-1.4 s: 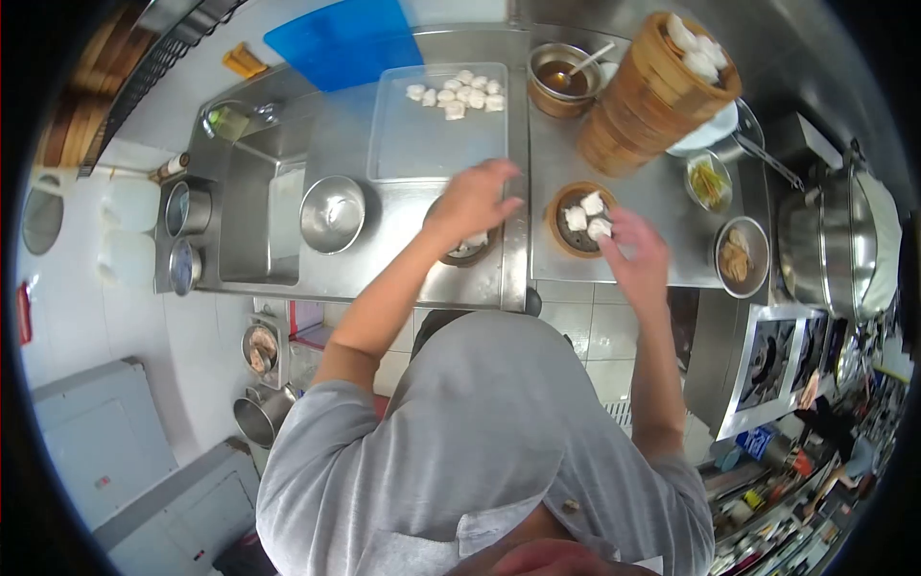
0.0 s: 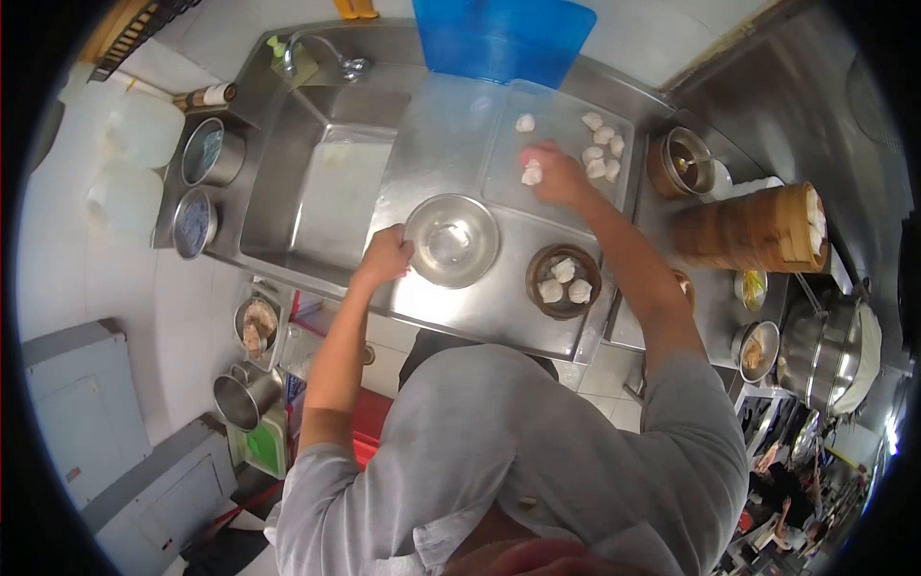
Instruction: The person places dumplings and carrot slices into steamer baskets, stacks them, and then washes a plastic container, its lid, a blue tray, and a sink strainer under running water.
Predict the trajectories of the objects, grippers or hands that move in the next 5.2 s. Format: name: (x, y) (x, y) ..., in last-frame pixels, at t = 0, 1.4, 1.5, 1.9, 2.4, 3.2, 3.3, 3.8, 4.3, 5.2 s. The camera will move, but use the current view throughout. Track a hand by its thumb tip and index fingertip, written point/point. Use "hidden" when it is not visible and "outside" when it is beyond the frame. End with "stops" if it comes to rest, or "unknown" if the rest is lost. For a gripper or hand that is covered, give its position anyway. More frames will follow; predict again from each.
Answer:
stainless steel bowl: (450, 240) (437, 244) (437, 244) (431, 245) (439, 239) (439, 238) (437, 240) (440, 248) (635, 327) (730, 313)
handful of white dumplings: (532, 173) (437, 249) (437, 249) (437, 249) (437, 249) hidden hidden hidden hidden hidden
handful of white dumplings: (602, 153) (602, 153) (612, 138) (564, 169) (495, 179) hidden hidden hidden hidden hidden
white dumpling: (591, 121) (591, 121) (591, 121) (591, 121) (591, 121) (578, 121) (561, 125) (485, 244) hidden hidden
left hand: (410, 244)/(406, 250) (403, 255)/(401, 258) (401, 260)/(400, 263) (400, 260)/(399, 262) (409, 252)/(408, 253) (405, 256)/(405, 257) (404, 256)/(405, 258) (404, 262)/(408, 259) (616, 331)/(618, 298) (544, 274)/(532, 278)
right hand: (540, 185)/(526, 166) (532, 157)/(554, 132) (571, 142)/(598, 120) (551, 172)/(563, 149) (483, 189)/(488, 173) (573, 132)/(584, 117) (555, 132)/(566, 119) (482, 257)/(494, 236) (669, 372)/(662, 365) (710, 363)/(699, 360)

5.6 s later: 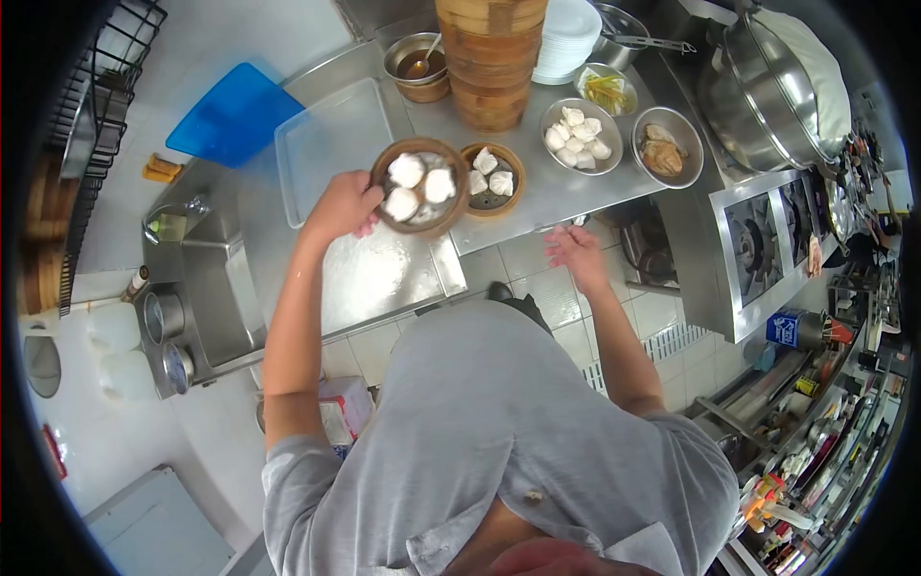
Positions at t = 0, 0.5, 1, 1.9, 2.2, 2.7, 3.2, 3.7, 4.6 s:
dark bamboo steamer basket with three dumplings: (419, 187) (484, 168) stops
clear plastic container: (332, 147) (332, 147) (332, 147) (210, 296) (213, 305) (244, 282) (291, 234) (271, 263) (267, 277)
blue-green sponge: (159, 314) (159, 314) (159, 314) (159, 314) (159, 314) (159, 314) (159, 314) (168, 314) (209, 320)
left hand: (376, 191)/(373, 203) (450, 172)/(442, 182) (318, 258)/(330, 261) (160, 345)/(158, 340) (162, 340)/(162, 334) (179, 324)/(184, 315) (211, 289)/(219, 278) (200, 310)/(207, 306) (200, 326)/(205, 308)
right hand: (557, 227)/(550, 236) (550, 254)/(545, 262) (355, 216)/(353, 200) (182, 238)/(193, 239) (189, 197)/(193, 212) (192, 213)/(191, 211) (183, 259)/(185, 264) (164, 311)/(165, 307) (195, 326)/(192, 322)

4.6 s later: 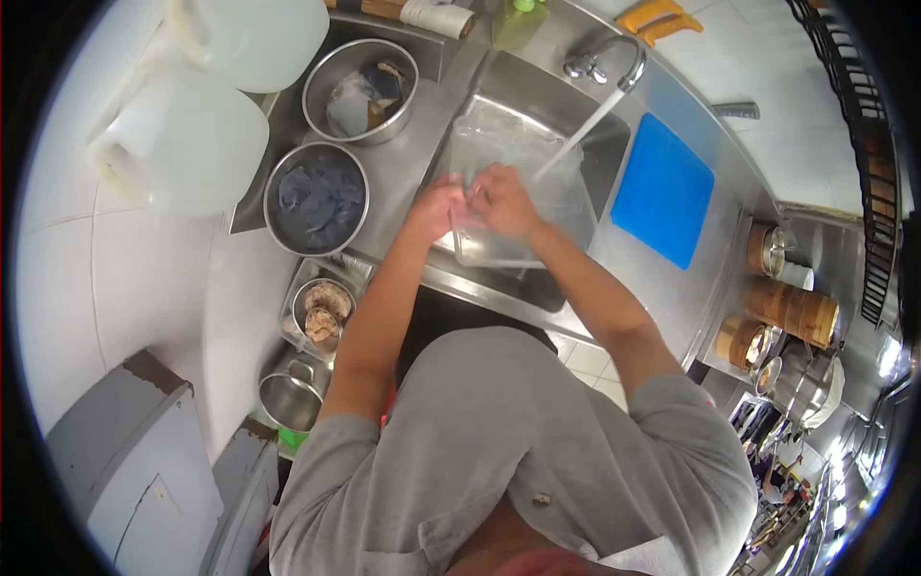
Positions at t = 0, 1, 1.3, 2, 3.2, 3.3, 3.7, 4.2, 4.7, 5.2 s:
clear plastic container: (521, 194) (484, 193) (519, 167) (552, 172) (496, 261) (508, 282) (616, 350) (392, 461) (349, 495) (310, 449)
blue-green sponge: (476, 202) (445, 96) (362, 79) stops
left hand: (463, 198)/(472, 174) (445, 183)/(434, 140) (469, 164)/(466, 123) (528, 137)/(522, 104) (536, 150)/(517, 129) (546, 159)/(530, 143) (531, 197)/(528, 161) (358, 464)/(320, 448) (374, 524)/(367, 522) (336, 466)/(333, 465)
right hand: (477, 203)/(478, 194) (468, 108)/(465, 102) (563, 110)/(554, 109) (598, 89)/(587, 91) (569, 85)/(561, 93) (565, 93)/(554, 98) (569, 124)/(555, 121) (519, 176)/(521, 173) (507, 221)/(509, 222) (530, 209)/(549, 210)

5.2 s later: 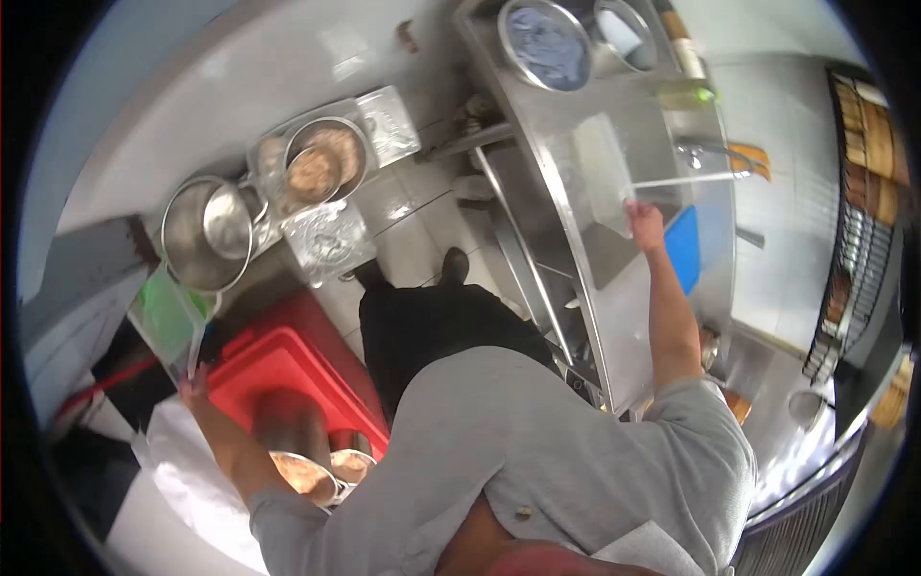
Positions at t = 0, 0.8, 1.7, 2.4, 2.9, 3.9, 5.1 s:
clear plastic container: (176, 320) (330, 379) hidden hidden hidden hidden hidden
clear plastic container: (604, 176) (671, 199) (634, 170) (637, 152) (678, 154) (679, 133) (689, 146)
blue-green sponge: (617, 32) (617, 32) (616, 33) (628, 141) (635, 105) (613, 123) (583, 179)
left hand: (195, 363)/(189, 360) (612, 124)/(585, 127) (638, 146)/(639, 126) (629, 136)/(633, 117) (690, 151)/(694, 130) (691, 142)/(695, 111) (703, 140)/(717, 117)
right hand: (630, 200)/(633, 211) (677, 255)/(688, 270) (683, 70)/(679, 69) (655, 140)/(664, 134) (697, 134)/(713, 126) (699, 163)/(703, 149) (625, 202)/(623, 195)

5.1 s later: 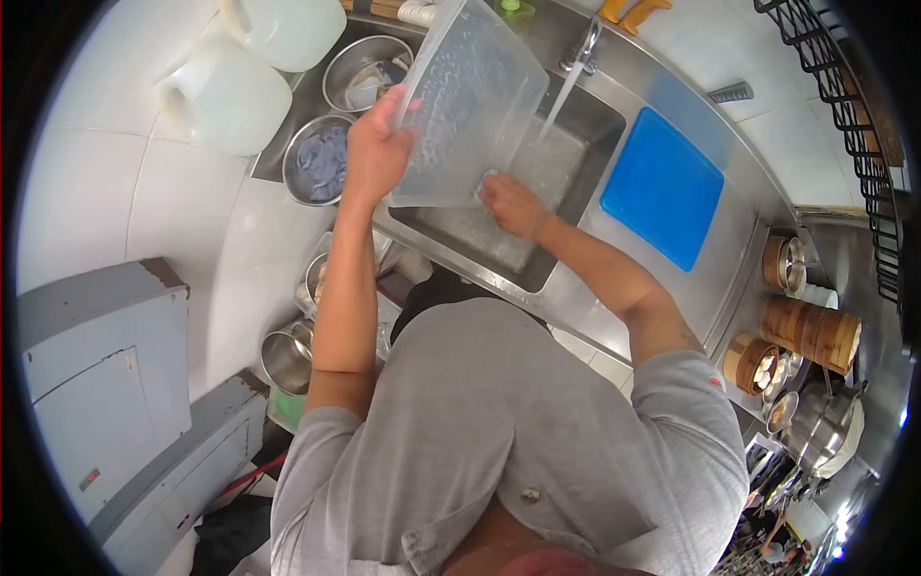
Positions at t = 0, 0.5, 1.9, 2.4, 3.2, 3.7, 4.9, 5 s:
clear plastic container: (465, 112) (468, 148) (474, 165) (496, 174) (506, 188) (503, 183) (530, 132) (535, 138)
blue-green sponge: (486, 186) (512, 98) (515, 127) (367, 79) stops
left hand: (405, 134)/(405, 87) (401, 168)/(404, 129) (414, 186)/(417, 140) (451, 158)/(455, 135) (432, 138)/(454, 143) (429, 136)/(450, 129) (449, 139)/(450, 119) (456, 144)/(457, 132)
right hand: (496, 199)/(492, 192) (513, 103)/(514, 95) (512, 128)/(510, 125) (547, 87)/(535, 88) (547, 93)/(546, 92) (540, 117)/(543, 117) (594, 89)/(594, 88) (598, 97)/(601, 102)

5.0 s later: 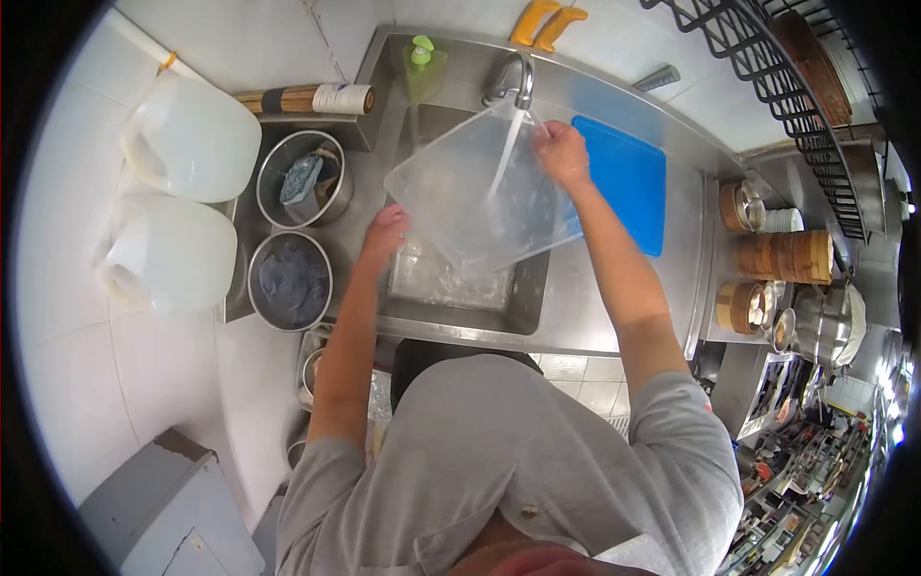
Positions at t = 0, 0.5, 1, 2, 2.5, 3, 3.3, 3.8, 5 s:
clear plastic container: (482, 187) (509, 224) (417, 194) (375, 453) (361, 530) (345, 505) (345, 505) (345, 505) hidden
clear plastic lid with white label: hidden hidden hidden (443, 239) (443, 239) (443, 239) (443, 239) (443, 235) (509, 204)
left hand: (412, 223)/(406, 207) (441, 233)/(454, 233) (373, 211)/(366, 186) (396, 530)/(381, 521) (377, 550)/(377, 548) (367, 515)/(370, 508) (391, 490)/(390, 481) (398, 415)/(394, 400) (468, 236)/(442, 205)
right hand: (537, 134)/(541, 138) (580, 213)/(582, 215) (474, 134)/(470, 142) (479, 232)/(483, 235) (487, 276)/(488, 277) (504, 272)/(500, 259) (488, 246)/(497, 243) (479, 235)/(477, 235) (547, 171)/(543, 171)

